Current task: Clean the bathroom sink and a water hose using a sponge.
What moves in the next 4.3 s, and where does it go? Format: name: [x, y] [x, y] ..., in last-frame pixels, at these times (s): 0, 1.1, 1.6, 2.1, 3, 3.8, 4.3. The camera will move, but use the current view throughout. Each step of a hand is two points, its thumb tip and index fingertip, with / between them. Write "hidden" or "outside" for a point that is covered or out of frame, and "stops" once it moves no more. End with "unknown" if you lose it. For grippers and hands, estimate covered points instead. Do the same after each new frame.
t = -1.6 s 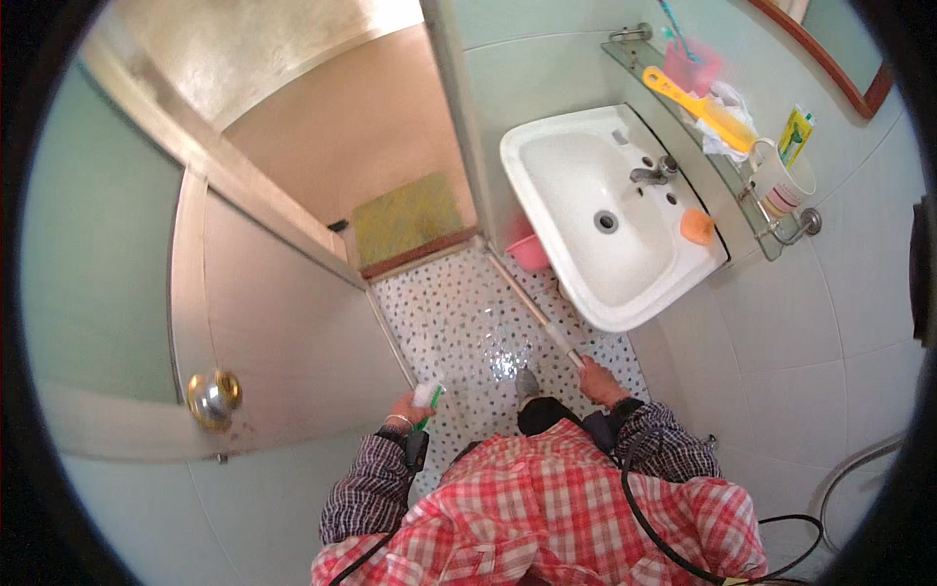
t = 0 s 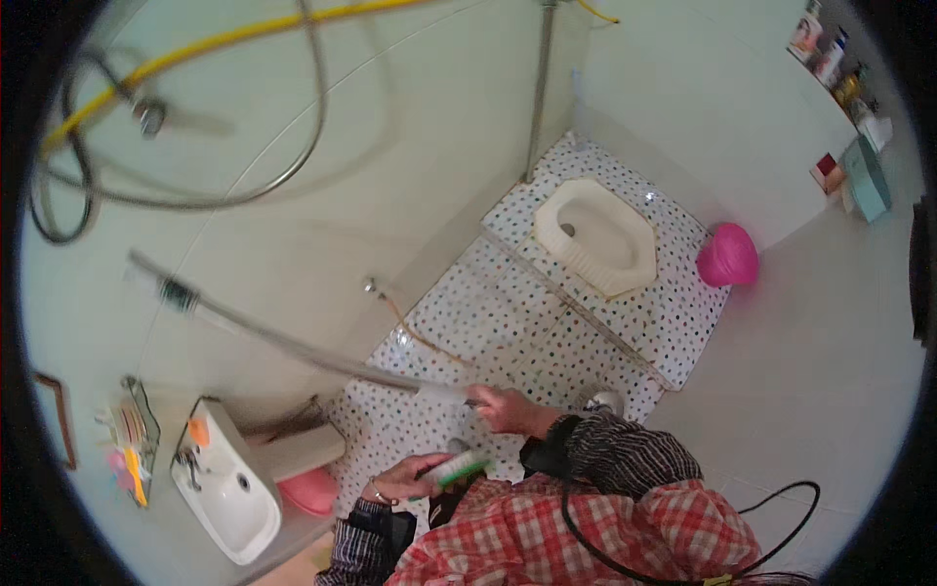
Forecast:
green scrub brush: [457, 469] [496, 218] [499, 209] [499, 209] [499, 209] hidden hidden
metal spin mop with round head: [315, 356] [578, 254] [583, 247] [591, 277] [392, 520] [352, 493] [331, 528]
left hand: [438, 490]/[456, 461] [497, 232]/[493, 230] [497, 277]/[499, 282] [579, 299]/[588, 302] [416, 466]/[424, 467] outside/[411, 585] outside
right hand: [479, 411]/[468, 393] [676, 239]/[670, 225] [664, 213]/[675, 224] [665, 208]/[655, 201] [450, 470]/[428, 462] [370, 469]/[366, 460] [341, 534]/[338, 524]

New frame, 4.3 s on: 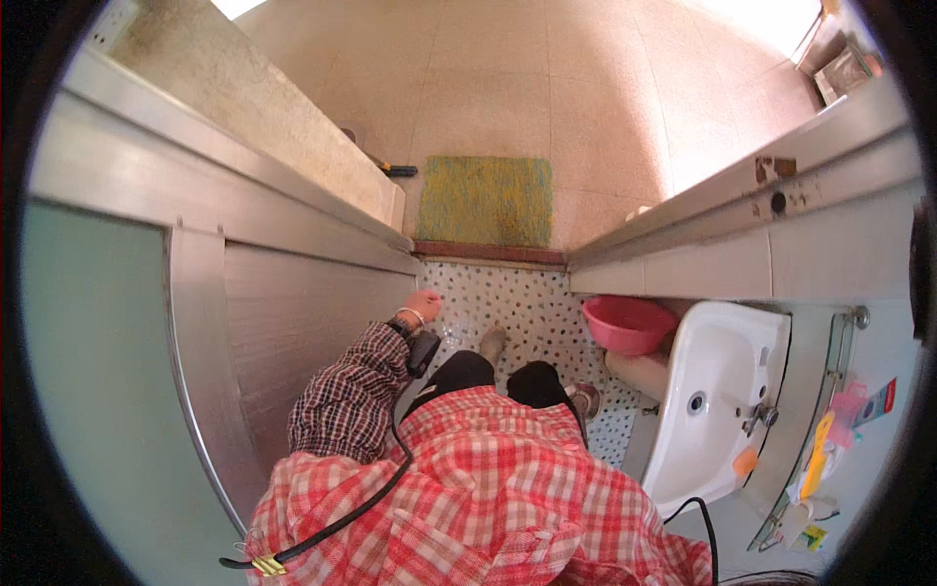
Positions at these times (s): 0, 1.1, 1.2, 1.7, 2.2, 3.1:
metal spin mop with round head: [581, 409] hidden hidden hidden [552, 316] [488, 367]
left hand: [439, 305]/[438, 304] outside unknown
right hand: [569, 425]/[578, 422] [472, 195]/[478, 194] [466, 193]/[472, 191] [499, 203]/[505, 204] [535, 372]/[541, 374] [433, 416]/[461, 421]

